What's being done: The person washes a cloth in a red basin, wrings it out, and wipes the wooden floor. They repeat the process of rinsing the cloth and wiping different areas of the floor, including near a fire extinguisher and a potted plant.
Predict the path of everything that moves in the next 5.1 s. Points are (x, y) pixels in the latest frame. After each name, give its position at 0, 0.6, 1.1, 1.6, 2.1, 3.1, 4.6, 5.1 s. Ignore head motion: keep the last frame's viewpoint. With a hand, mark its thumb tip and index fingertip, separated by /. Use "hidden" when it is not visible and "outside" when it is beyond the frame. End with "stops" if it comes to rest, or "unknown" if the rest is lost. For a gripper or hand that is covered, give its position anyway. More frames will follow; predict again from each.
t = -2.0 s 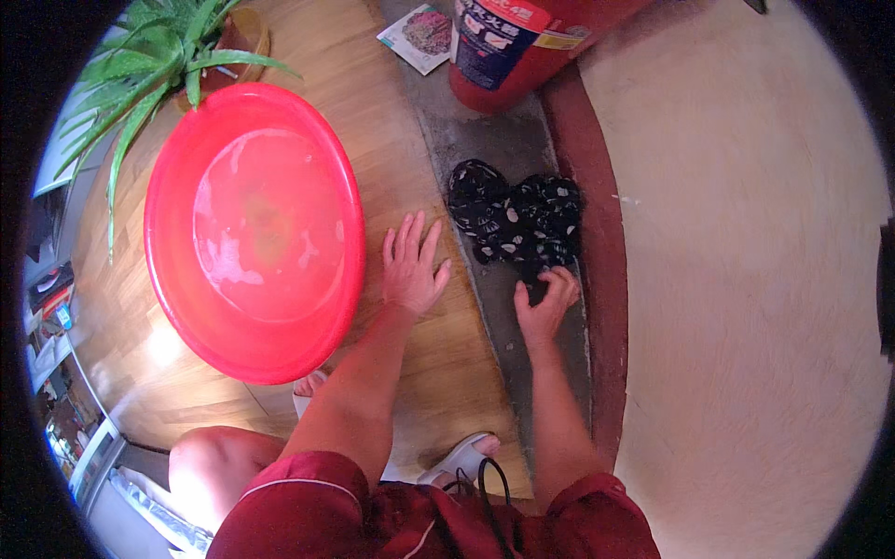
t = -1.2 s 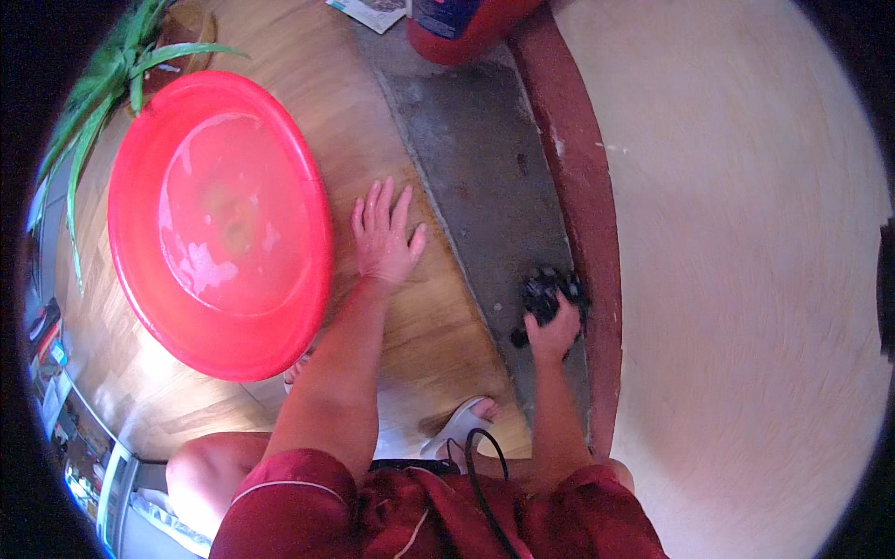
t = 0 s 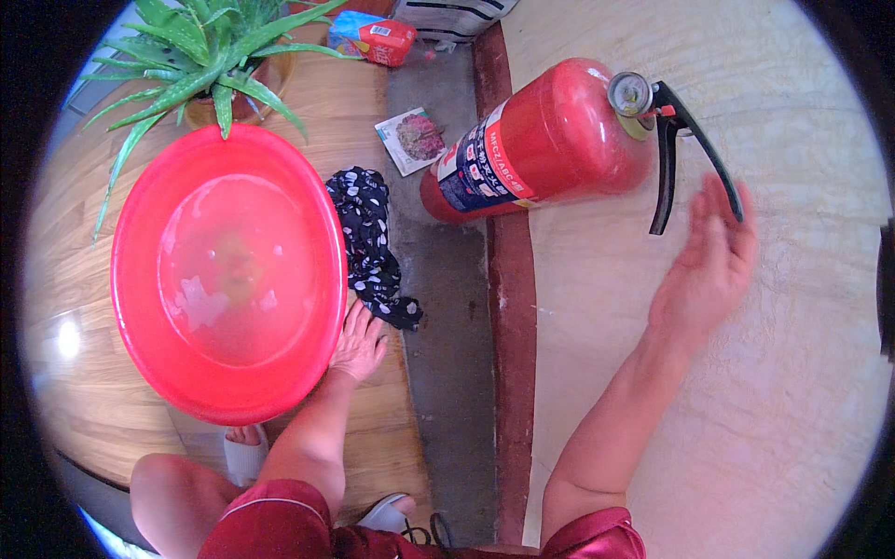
red fire extinguisher: (545, 143) (532, 143) (534, 146) (522, 152) (534, 173) (489, 287) (530, 493) (524, 493)
left hand: (386, 340)/(379, 314) (388, 341)/(380, 317) (389, 342)/(381, 317) (388, 342)/(381, 315) (452, 281)/(427, 230) (482, 380)/(462, 310) outside/(589, 518) (506, 485)/(515, 449)
right hand: (730, 222)/(752, 197) (617, 139)/(650, 115) (621, 116)/(636, 106) (593, 126)/(627, 113) (588, 180)/(644, 160) (608, 317)/(562, 252) (583, 548)/(577, 526) (444, 509)/(440, 498)

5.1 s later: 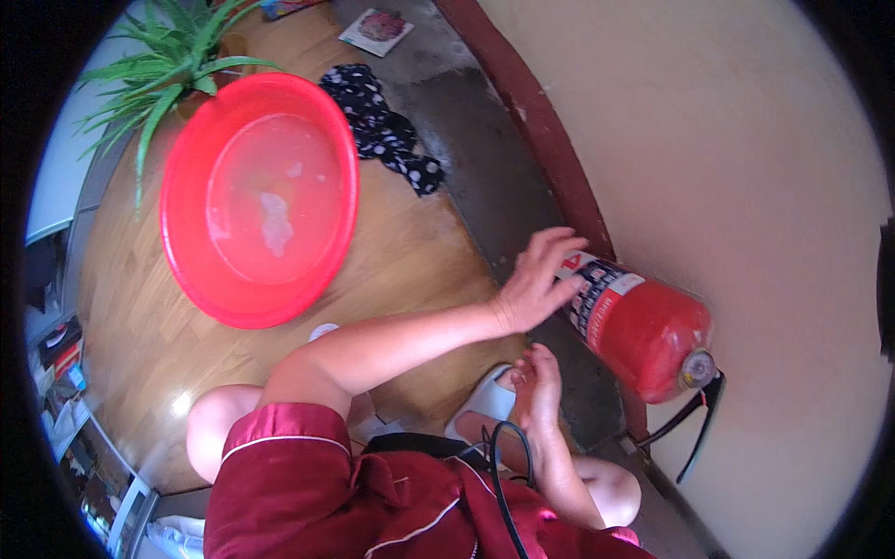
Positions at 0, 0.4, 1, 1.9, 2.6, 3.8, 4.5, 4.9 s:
red plastic basin: (260, 200) (260, 200) (218, 216) stops
seed packet with clip: (376, 31) (376, 31) (376, 31) (376, 31) (377, 27) (454, 147) (452, 147) (437, 207)
left hand: (582, 284)/(579, 240) (418, 251)/(417, 230) (264, 351)/(269, 336) (378, 206)/(366, 178) unknown
right hand: (539, 354)/(534, 344) (435, 247)/(433, 223) (427, 278)/(423, 252) (412, 101)/(405, 86) (410, 73)/(401, 57) (474, 187)/(477, 185) (472, 182)/(476, 181) (475, 258)/(479, 254)

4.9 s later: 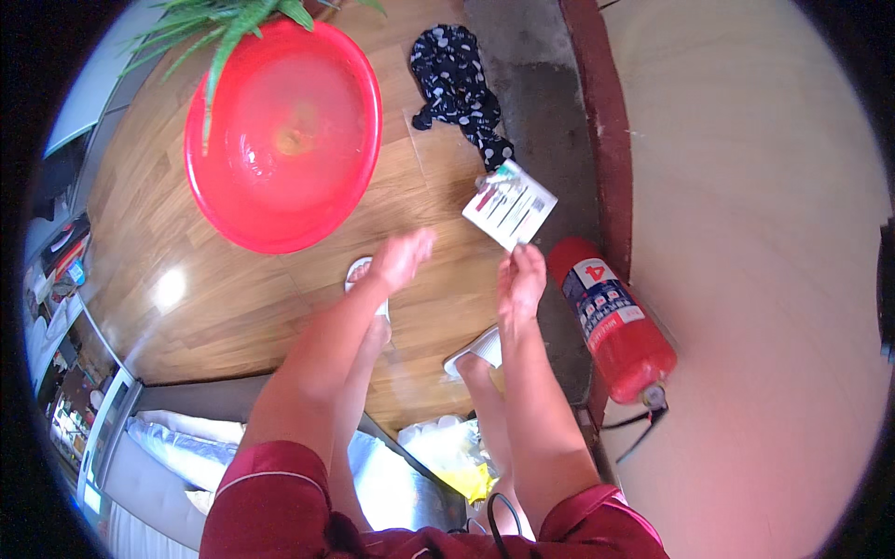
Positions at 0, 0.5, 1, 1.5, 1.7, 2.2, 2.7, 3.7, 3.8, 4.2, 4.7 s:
seed packet with clip: (509, 205) (589, 451) hidden hidden hidden hidden hidden hidden hidden hidden hidden
potted aloe plant: (238, 17) (238, 17) (238, 17) (238, 17) (238, 17) (238, 17) (238, 17) (287, 2) (288, 4) outside (208, 33)
left hand: (427, 239)/(430, 247) (292, 358)/(302, 359) (231, 383)/(239, 380) (235, 401)/(247, 392) (272, 408)/(284, 395) (253, 369)/(266, 379) (204, 268)/(212, 247) (238, 296)/(229, 262) (243, 305)/(236, 265) (232, 336)/(227, 290) (243, 337)/(241, 292)
right hand: (520, 247)/(523, 244) (599, 420)/(600, 391) unknown

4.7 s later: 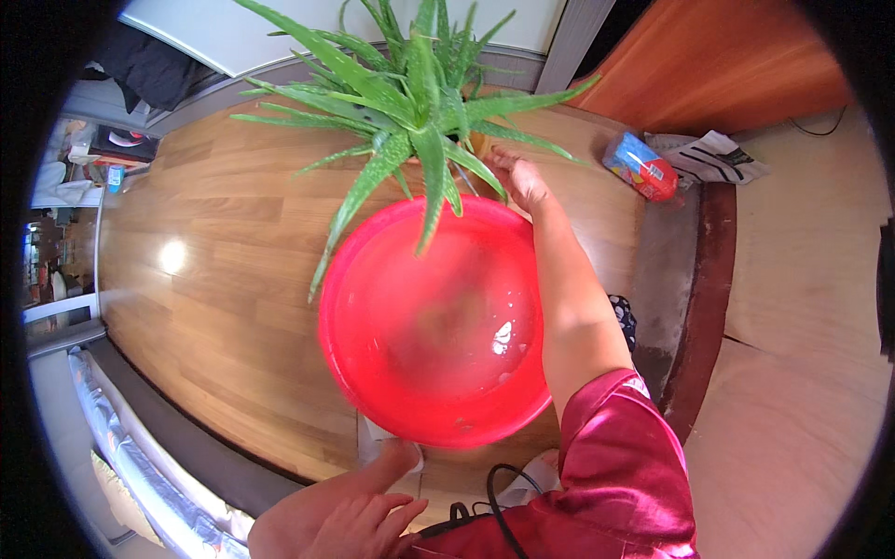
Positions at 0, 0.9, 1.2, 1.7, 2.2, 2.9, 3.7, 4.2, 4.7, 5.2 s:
black polka-dot cloth: (622, 321) (627, 353) (618, 342) (692, 343) (655, 324) (675, 257) (699, 319) (676, 356) (661, 361) (692, 323)
potted aloe plant: (427, 129) (393, 116) stops
left hand: (407, 541)/(421, 506) (550, 294)/(557, 258) (480, 313)/(455, 276) (489, 319)/(461, 275) (494, 280)/(473, 245) (487, 294)/(470, 252) (474, 266)/(455, 242) (483, 271)/(472, 237) (481, 273)/(471, 241) (494, 269)/(480, 239)
right hand: (494, 155)/(490, 147) (583, 356)/(619, 323) (585, 359)/(621, 326) (667, 357)/(656, 336) (596, 328)/(636, 320) (662, 309)/(674, 292) (641, 324)/(663, 319) (620, 409)/(644, 402) (637, 443)/(656, 436) (636, 340)/(659, 323)

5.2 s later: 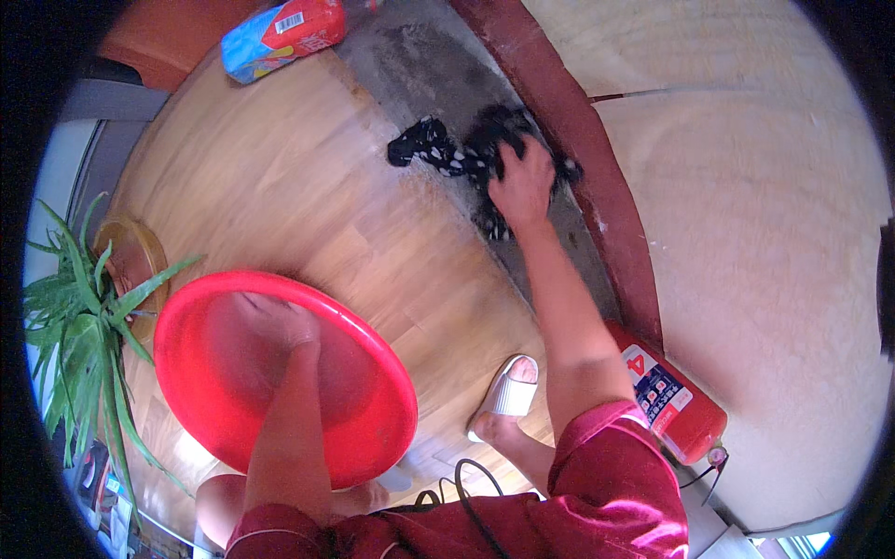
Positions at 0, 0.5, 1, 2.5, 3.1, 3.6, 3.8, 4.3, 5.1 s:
black polka-dot cloth: (487, 154) (485, 102) (579, 229) (557, 211) (452, 115) (535, 240) (504, 212) (426, 91) (499, 288)
red plastic basin: (285, 380) (287, 381) (293, 371) (290, 373) (287, 377) (290, 370) (289, 371) (292, 372) (289, 361)
left hand: (279, 280)/(243, 275) (278, 285)/(246, 280) (299, 286)/(250, 281) (291, 288)/(245, 282) (290, 287)/(243, 282) (295, 288)/(248, 281) (298, 287)/(248, 284) (303, 287)/(252, 285) (319, 320)/(274, 278)
right hand: (497, 177)/(506, 138) (509, 129)/(519, 120) (588, 289)/(590, 287) (547, 261)/(554, 254) (418, 162)/(412, 128) (541, 321)/(544, 301) (491, 249)/(494, 225) (400, 102)/(405, 73) (526, 295)/(491, 269)

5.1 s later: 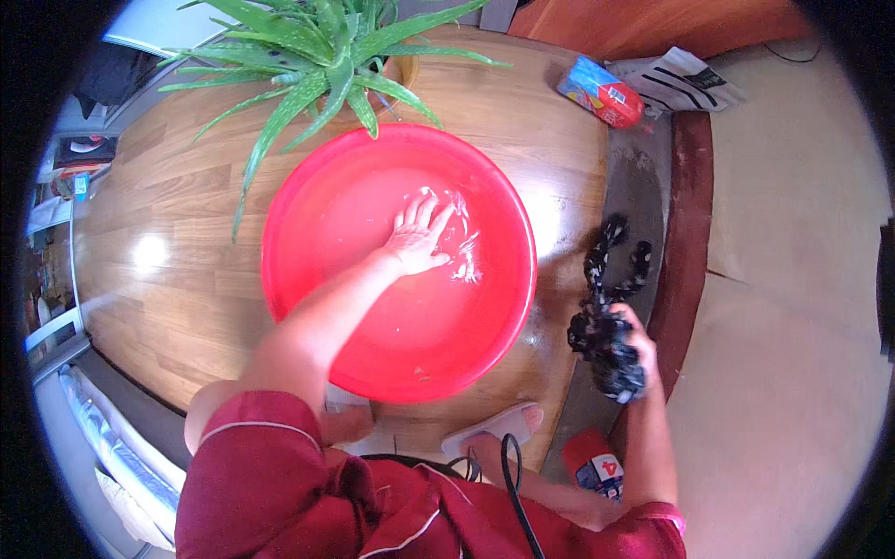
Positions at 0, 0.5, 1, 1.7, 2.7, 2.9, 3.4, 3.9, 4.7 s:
black polka-dot cloth: (610, 328) (556, 492) (404, 249) (413, 258) (417, 266) (417, 272) (462, 317) (420, 251) (403, 282)
left hand: (446, 261)/(448, 204) (452, 414)/(491, 340) (369, 246)/(369, 182) (409, 240)/(398, 197) (409, 260)/(413, 211) (409, 257)/(411, 225) (480, 355)/(478, 314) (370, 272)/(374, 220) (361, 272)/(389, 246)
right hand: (625, 340)/(610, 316) (690, 533)/(588, 495) (433, 283)/(445, 233) (462, 273)/(477, 272) (431, 297)/(438, 248) (435, 294)/(430, 264) (477, 274)/(445, 270) (469, 265)/(495, 245) (441, 312)/(457, 275)

